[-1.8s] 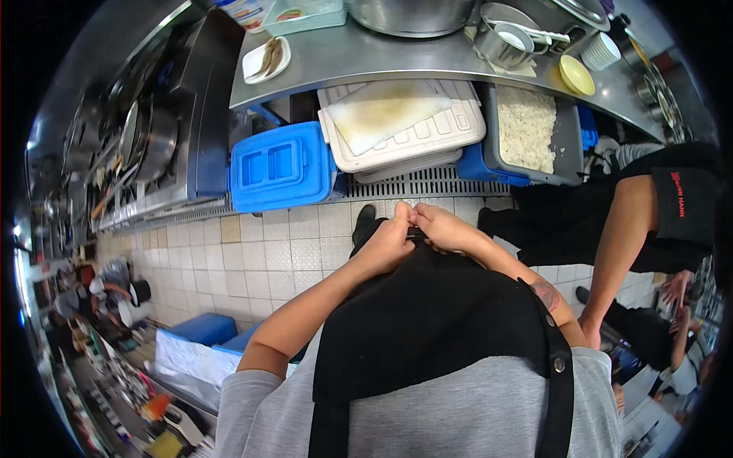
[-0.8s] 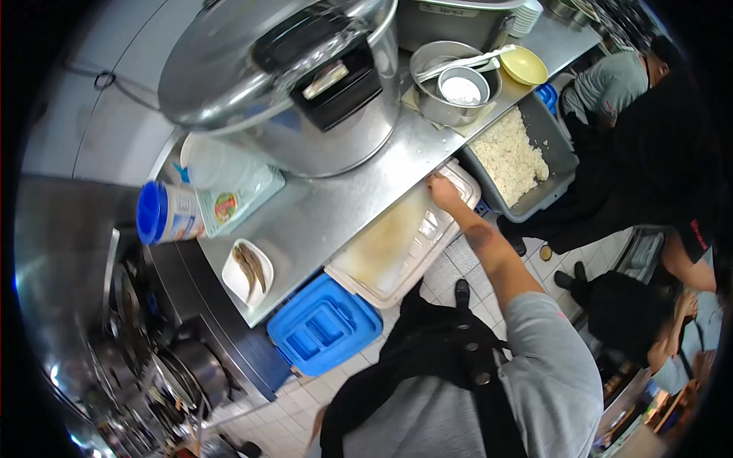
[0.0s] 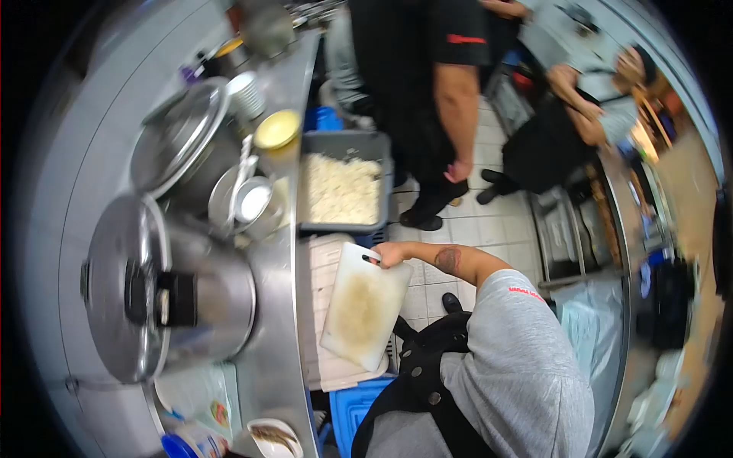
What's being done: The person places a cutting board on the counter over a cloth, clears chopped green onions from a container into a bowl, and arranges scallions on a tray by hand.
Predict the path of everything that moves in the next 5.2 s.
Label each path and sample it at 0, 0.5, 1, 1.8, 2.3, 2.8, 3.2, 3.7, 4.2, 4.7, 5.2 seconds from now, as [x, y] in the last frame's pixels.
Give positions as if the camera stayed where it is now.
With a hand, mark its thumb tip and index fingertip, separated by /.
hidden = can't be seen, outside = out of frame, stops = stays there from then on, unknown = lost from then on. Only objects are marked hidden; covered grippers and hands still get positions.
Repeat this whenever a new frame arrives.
white stained cutting board: [365, 306] [504, 289] [610, 306] [647, 225] [630, 211] [626, 210] [633, 210] [625, 209] [631, 199] [644, 197] [651, 175]
left hand: [358, 383]/[355, 379] [419, 339]/[413, 335] [589, 332]/[584, 322] [634, 210]/[631, 211] [612, 179]/[610, 184] [602, 177]/[597, 174] [612, 178]/[612, 185] [613, 194]/[608, 200] [616, 172]/[614, 177] [631, 170]/[626, 173] [632, 145]/[628, 150]
right hand: [382, 268]/[375, 264] [538, 297]/[535, 283] [611, 339]/[616, 329] [639, 326]/[645, 323] [661, 325]/[666, 327] [648, 328]/[650, 330] unknown

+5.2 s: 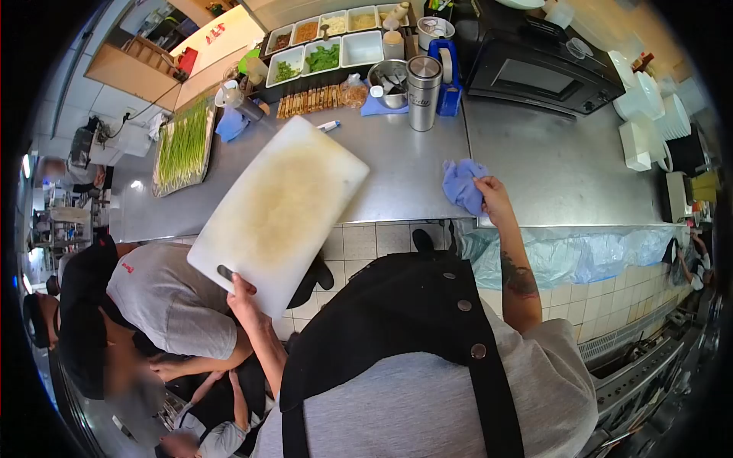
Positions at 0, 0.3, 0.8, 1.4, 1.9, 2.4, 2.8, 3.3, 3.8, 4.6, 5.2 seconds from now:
white stained cutting board: [281, 213] [245, 237] [239, 267] [261, 294] [223, 281] [175, 277] [195, 266] [200, 260] [196, 273] [218, 244] [329, 184]
lavender cloth: [464, 184] [394, 167] [403, 167] [396, 178] [325, 183] [207, 180] [327, 182] [313, 186] [315, 198] [256, 171] [256, 171]
left hand: [232, 274]/[247, 289] [212, 300]/[226, 307] [216, 323]/[230, 326] [240, 350]/[255, 353] [193, 335]/[206, 343] [149, 321]/[158, 328] [160, 304]/[169, 310] [162, 298]/[172, 303] [164, 312]/[174, 315] [165, 287]/[173, 292] [261, 189]/[255, 200]
right hand: [474, 182]/[477, 185] [408, 155]/[416, 156] [451, 166]/[456, 161] [383, 143]/[390, 132] [291, 162]/[304, 151] [237, 133]/[254, 131] [388, 179]/[407, 183] [345, 188]/[347, 177] [288, 237]/[287, 233] [295, 173]/[297, 167] [377, 172]/[391, 176]

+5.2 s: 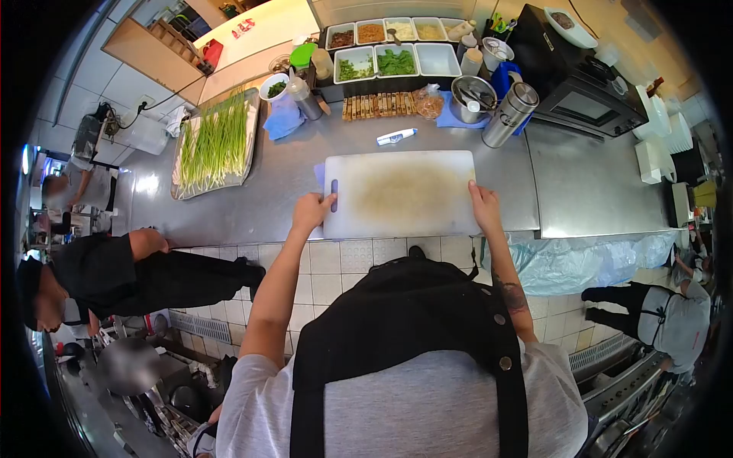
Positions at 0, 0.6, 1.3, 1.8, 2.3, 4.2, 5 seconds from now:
white rectangular container of chopped green onions: [354, 65] [354, 65] [354, 65] [354, 65] [354, 65] hidden outside
left hand: [333, 194]/[322, 207] [408, 218]/[401, 183] [400, 247]/[411, 241] [340, 215]/[344, 181] [352, 224]/[345, 188] [438, 271]/[435, 244] outside
right hand: [469, 185]/[473, 189] [400, 141]/[388, 130] [398, 131]/[393, 111] [349, 200]/[360, 172] [531, 272]/[548, 278] [388, 456]/[387, 457] outside

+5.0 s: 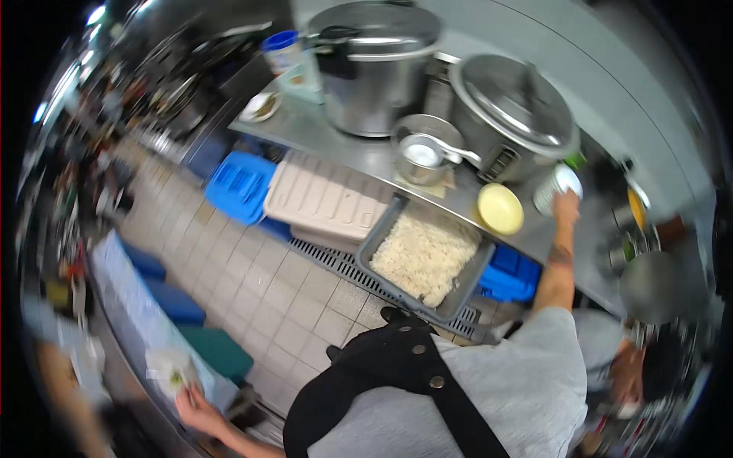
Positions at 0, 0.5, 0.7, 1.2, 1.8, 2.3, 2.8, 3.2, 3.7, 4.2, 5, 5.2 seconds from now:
blue-purple wiping towel: outside outside outside outside outside outside outside outside outside [190, 438] [177, 454] outside
white rectangular container of chopped green onions: [172, 373] [211, 365] [210, 404] outside outside stops
small metal spoon: hidden [192, 362] [192, 401] outside outside outside stops
small round white bowl: [566, 183] [468, 243] [401, 278] [238, 349] outside outside stops
left hand: [189, 387]/[183, 385] [238, 378]/[230, 377] [233, 416]/[226, 416] outside outside outside outside outside outside outside outside outside
right hand: [554, 199]/[562, 190] [528, 170]/[533, 171] [488, 170]/[492, 169] [257, 347]/[261, 338] outside outside outside unknown

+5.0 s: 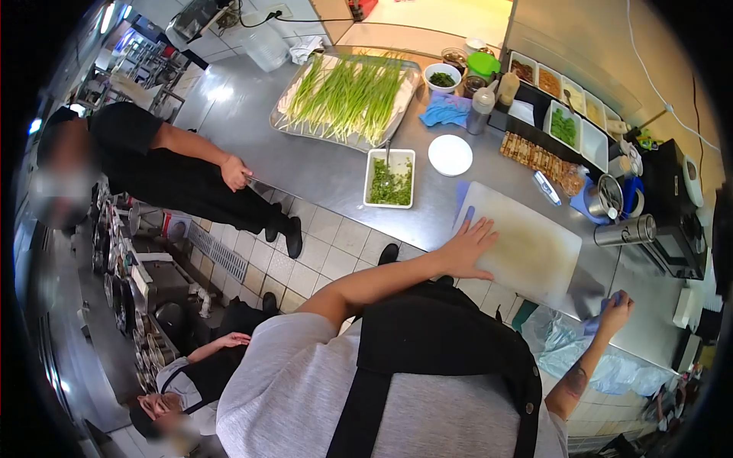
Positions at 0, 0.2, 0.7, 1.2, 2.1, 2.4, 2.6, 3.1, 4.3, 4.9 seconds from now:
white rectangular container of chopped green onions: [389, 179] [389, 179] [389, 179] [401, 168] [431, 153] [436, 152] [439, 149] [437, 146] [458, 221] [480, 422]
small metal spoon: [387, 152] [387, 152] [388, 158] [405, 179] [447, 196] [449, 196] [450, 192] [448, 188] [458, 278] [457, 432]
left hand: [488, 278]/[494, 233] [425, 276]/[432, 264] [360, 194]/[364, 195] [379, 180]/[384, 150] [403, 167]/[401, 127] [406, 165]/[405, 126] [408, 162]/[404, 122] [409, 164]/[401, 121] [422, 225]/[440, 184] [459, 425]/[481, 410]
right hand: [613, 296]/[618, 288] [573, 244]/[578, 235] [393, 149]/[390, 142] [407, 183]/[412, 184] [436, 153]/[439, 155] [439, 149]/[442, 150] [449, 139]/[452, 139] [452, 145]/[453, 146] [518, 296]/[518, 299] outside

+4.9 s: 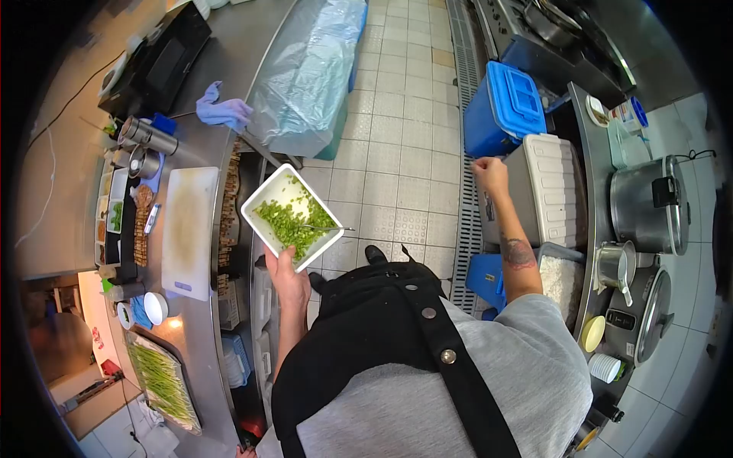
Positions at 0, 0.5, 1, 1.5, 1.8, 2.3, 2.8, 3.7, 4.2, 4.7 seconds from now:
white rectangular container of chopped green onions: [292, 216] [313, 190] [248, 232] [163, 285] [137, 303] [123, 324] [127, 328] [133, 327] [129, 316] [127, 314]
small metal spoon: [334, 229] [362, 201] [284, 226] [137, 278] [130, 309] [124, 310] [128, 315] [134, 316] [136, 305] [140, 306]
left hand: [293, 248]/[276, 225] [302, 214]/[291, 201] [242, 258]/[227, 253] [164, 309]/[160, 304] [137, 324]/[134, 321] [128, 330]/[123, 344] [137, 331]/[127, 347] [143, 332]/[131, 347] [145, 327]/[123, 332] [144, 325]/[121, 329]
right hand: [476, 165]/[479, 165] [513, 197]/[516, 196] [289, 226]/[281, 217] [145, 275]/[139, 275] [130, 302]/[128, 302] [123, 307]/[126, 305] [126, 308]/[129, 309] [132, 311]/[136, 311] [135, 300]/[139, 301] [136, 299]/[141, 301]

